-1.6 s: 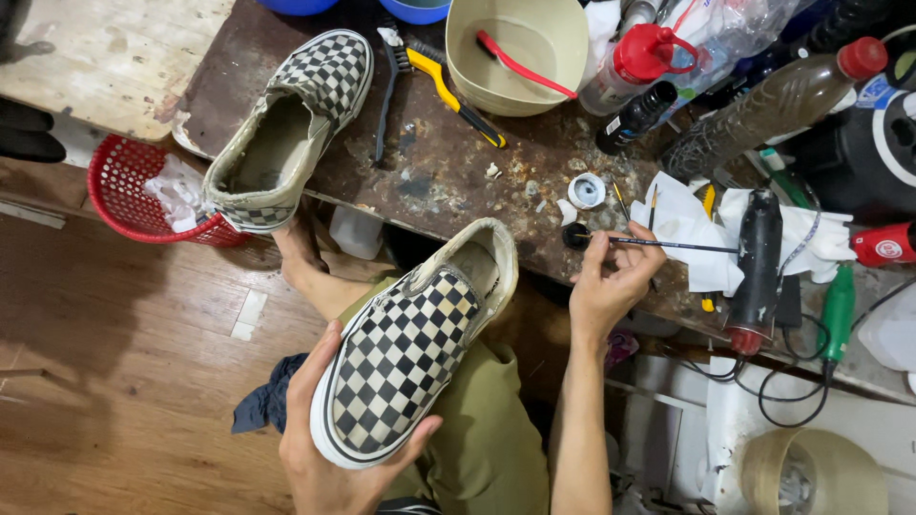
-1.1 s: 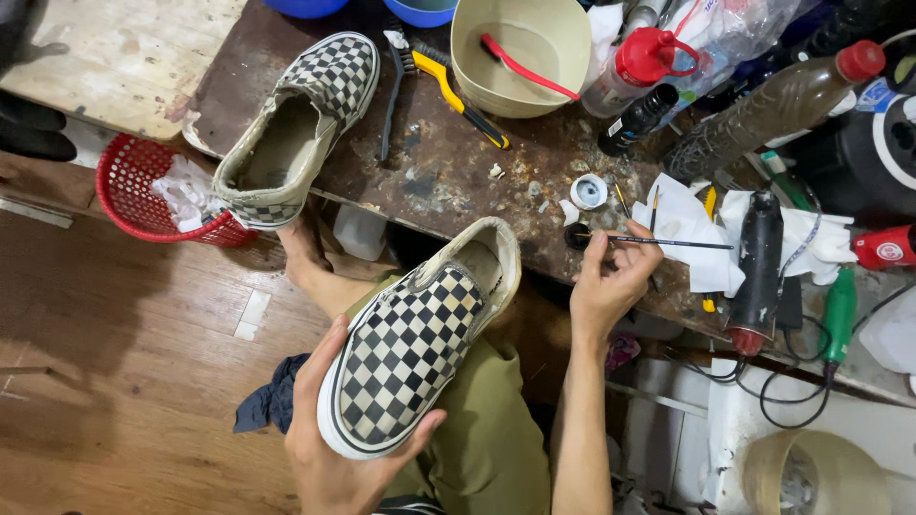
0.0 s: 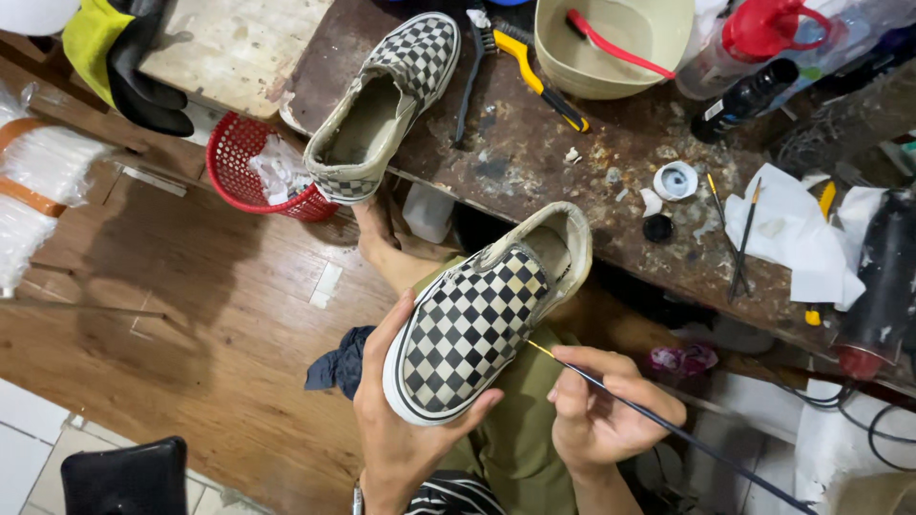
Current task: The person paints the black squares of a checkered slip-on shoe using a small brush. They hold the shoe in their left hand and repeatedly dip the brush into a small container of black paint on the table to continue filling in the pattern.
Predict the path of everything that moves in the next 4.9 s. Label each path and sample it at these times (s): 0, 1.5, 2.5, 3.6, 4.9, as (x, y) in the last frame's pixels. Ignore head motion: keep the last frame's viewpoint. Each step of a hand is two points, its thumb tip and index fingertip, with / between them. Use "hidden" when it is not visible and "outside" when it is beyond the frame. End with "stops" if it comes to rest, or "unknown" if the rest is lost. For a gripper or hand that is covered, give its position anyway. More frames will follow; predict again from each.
right hand: (575, 376)/(621, 387) (560, 375)/(605, 381) stops

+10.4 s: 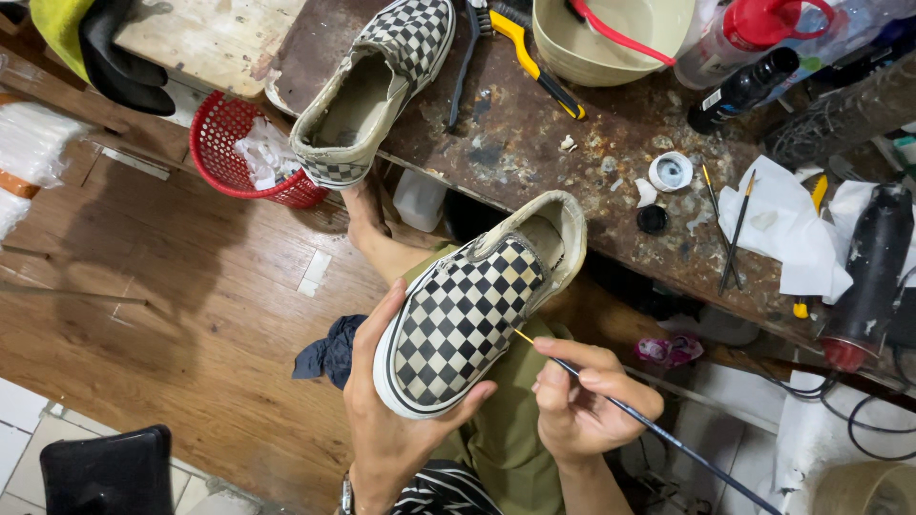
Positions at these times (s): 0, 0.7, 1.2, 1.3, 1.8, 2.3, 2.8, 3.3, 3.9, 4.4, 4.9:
checkered slip-on shoe: (478, 305) (478, 304) (461, 294) (448, 280) (334, 298) (511, 425) (518, 390) (520, 388) (502, 406) (498, 460) (513, 461)
long thin dark-handled paintbrush: (644, 421) (647, 424) (697, 422) (703, 423) (773, 382) (768, 262) (752, 225) (751, 221) (752, 298) (737, 434) outside
left hand: (491, 387)/(391, 291) (491, 387)/(391, 290) (477, 372)/(371, 271) (449, 337)/(363, 245) (114, 292)/(215, 137) (507, 301)/(498, 239) (518, 301)/(528, 270) (521, 310)/(525, 282) (486, 289)/(507, 251) (521, 346)/(513, 368) (519, 353)/(530, 341)
right hand: (557, 367)/(599, 381) (556, 372)/(596, 386) (643, 379)/(675, 395) (654, 384)/(676, 390) (748, 336)/(750, 324) (737, 252)/(720, 245) (698, 218)/(683, 222) (696, 215)/(681, 219) (748, 288)/(722, 284) (696, 425)/(673, 412) outside/(665, 499)

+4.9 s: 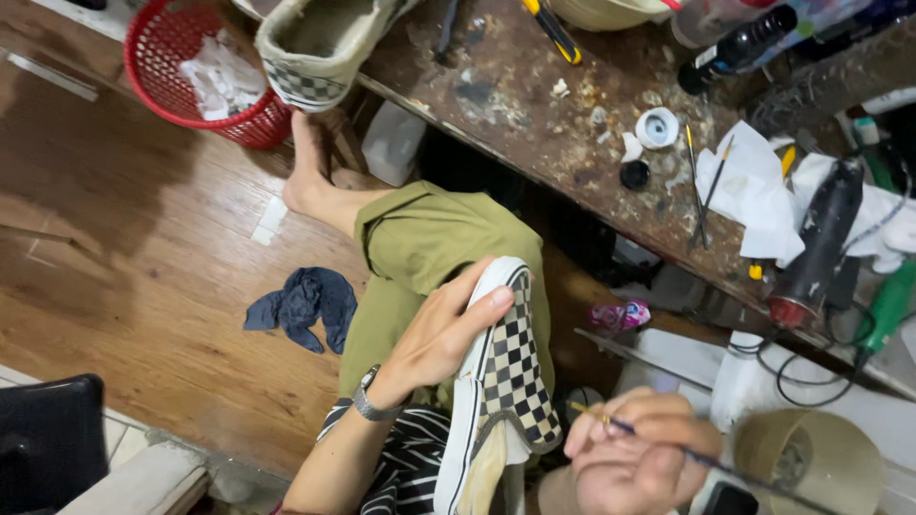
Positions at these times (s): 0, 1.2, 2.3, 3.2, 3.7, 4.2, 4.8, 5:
long thin dark-handled paintbrush: (694, 455) (642, 445) (636, 444) stops
left hand: (508, 292)/(515, 285) (527, 289)/(510, 302) (529, 291)/(515, 300) (527, 292)/(515, 299) (528, 290)/(510, 301) (528, 289)/(511, 300) (527, 290)/(521, 285) (527, 290)/(517, 296)
right hand: (667, 446)/(642, 429) (614, 420)/(592, 416) (606, 419)/(585, 416) stops

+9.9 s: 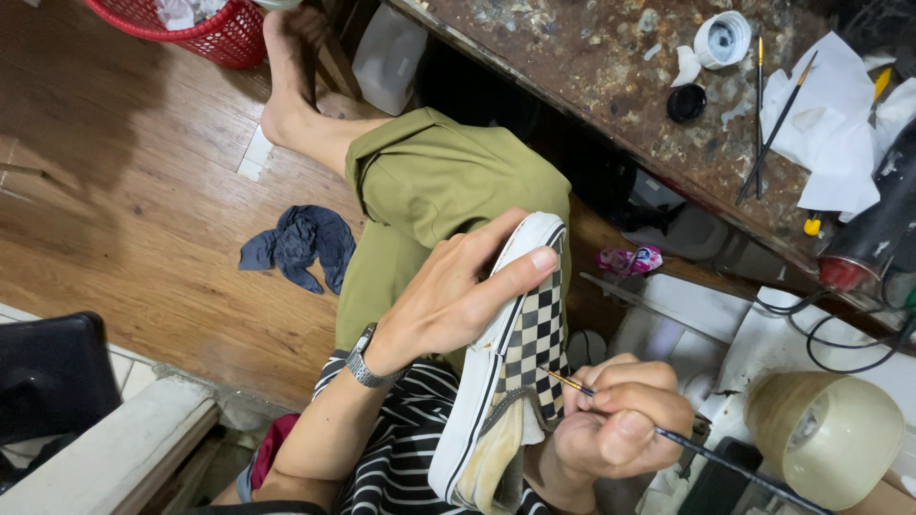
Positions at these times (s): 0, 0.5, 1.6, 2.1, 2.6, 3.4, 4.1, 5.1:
long thin dark-handled paintbrush: (681, 439) (685, 437) (699, 437) (705, 436) (721, 440) (718, 423) (725, 438) (722, 440)
right hand: (642, 405)/(613, 400) (642, 405)/(613, 397) (641, 400)/(608, 396) (642, 396)/(607, 390) (659, 399)/(630, 392) (647, 394)/(624, 389) (658, 403)/(631, 395) (659, 403)/(629, 395)

